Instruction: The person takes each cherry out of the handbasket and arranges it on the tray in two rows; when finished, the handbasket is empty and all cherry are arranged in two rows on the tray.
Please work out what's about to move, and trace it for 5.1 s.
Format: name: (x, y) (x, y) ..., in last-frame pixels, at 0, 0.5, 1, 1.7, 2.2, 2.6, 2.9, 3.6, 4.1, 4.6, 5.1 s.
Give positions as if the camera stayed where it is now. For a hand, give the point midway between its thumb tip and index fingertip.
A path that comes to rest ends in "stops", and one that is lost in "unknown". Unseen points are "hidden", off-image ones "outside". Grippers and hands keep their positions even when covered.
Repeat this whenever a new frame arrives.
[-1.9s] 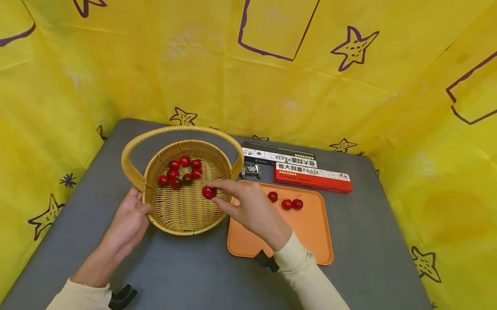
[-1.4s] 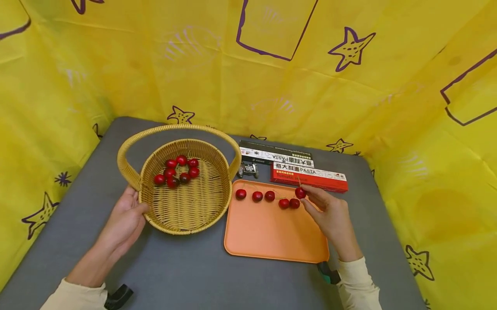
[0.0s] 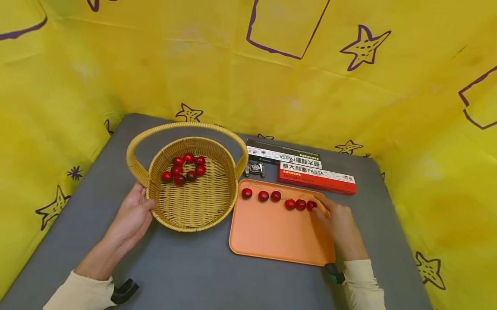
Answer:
dark red cherry: (191, 176) (191, 176) (191, 176) (190, 175) (191, 175) (192, 172) (205, 179) (309, 203) (325, 209) (323, 208) (320, 208)
right hand: (312, 203) (247, 180) (188, 173) (183, 174) (184, 176) (186, 172) (200, 181) (309, 208) (325, 212) (321, 211) (319, 202)

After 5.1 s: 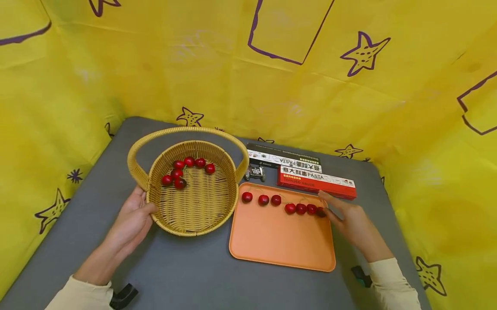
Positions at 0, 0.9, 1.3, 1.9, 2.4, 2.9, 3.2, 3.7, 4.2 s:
red cherry with dark patch: (179, 183) (179, 183) (179, 184) (178, 189) (176, 202) (192, 193) (221, 187) (251, 209) (247, 224)
right hand: (319, 206) (178, 180) (173, 185) (174, 193) (169, 206) (185, 196) (217, 192) (248, 213) (243, 227)

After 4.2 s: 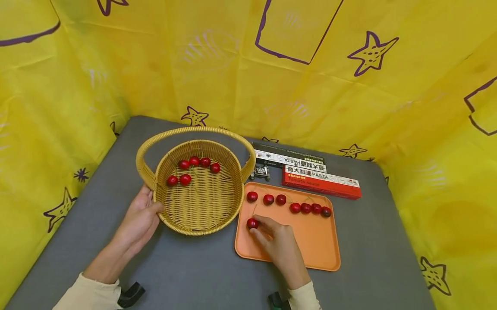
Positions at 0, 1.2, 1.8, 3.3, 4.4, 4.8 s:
red cherry: (185, 179) (185, 179) (185, 179) (182, 177) (264, 189) (272, 203)
right hand: (248, 227) (236, 197) (182, 175) (178, 178) (262, 192) (271, 207)

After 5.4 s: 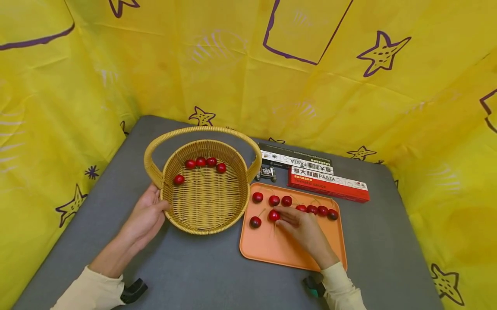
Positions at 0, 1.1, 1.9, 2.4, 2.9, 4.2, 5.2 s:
red cherry: (179, 180) (179, 180) (179, 180) (179, 180) (179, 179) (185, 171) (277, 185)
right hand: (272, 218) (279, 210) (191, 168) (175, 172) (174, 177) (178, 170) (277, 187)

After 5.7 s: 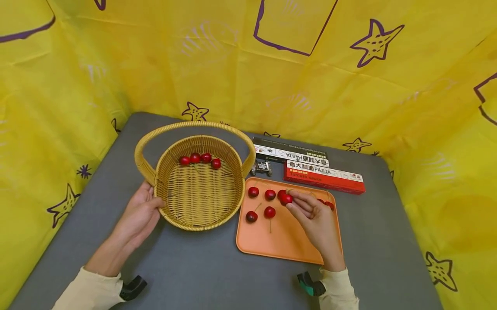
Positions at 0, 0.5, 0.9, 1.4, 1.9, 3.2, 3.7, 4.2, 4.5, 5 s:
red cherry: (286, 199) (284, 214) stops
red cherry: (216, 163) (216, 163) (216, 163) (216, 163) (216, 163) (216, 163) (215, 164) (208, 169) (207, 172) (205, 174)
right hand: (286, 201) (283, 214) (280, 217) (282, 217) (281, 207) (210, 161) (207, 162) (203, 168) (199, 171) (197, 172)

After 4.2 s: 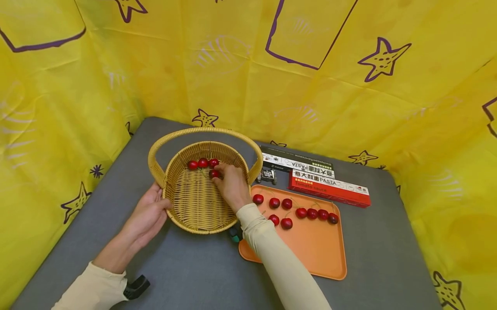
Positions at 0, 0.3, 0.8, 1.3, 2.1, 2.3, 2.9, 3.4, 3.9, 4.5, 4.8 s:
red cherry: (215, 174) (214, 176) (212, 178) (199, 186) (199, 185) (198, 188) (200, 186) (266, 204) (301, 231) stops
right hand: (210, 173) (206, 175) (204, 176) (199, 186) (189, 188) (188, 190) (192, 187) (263, 207) (299, 235) stops

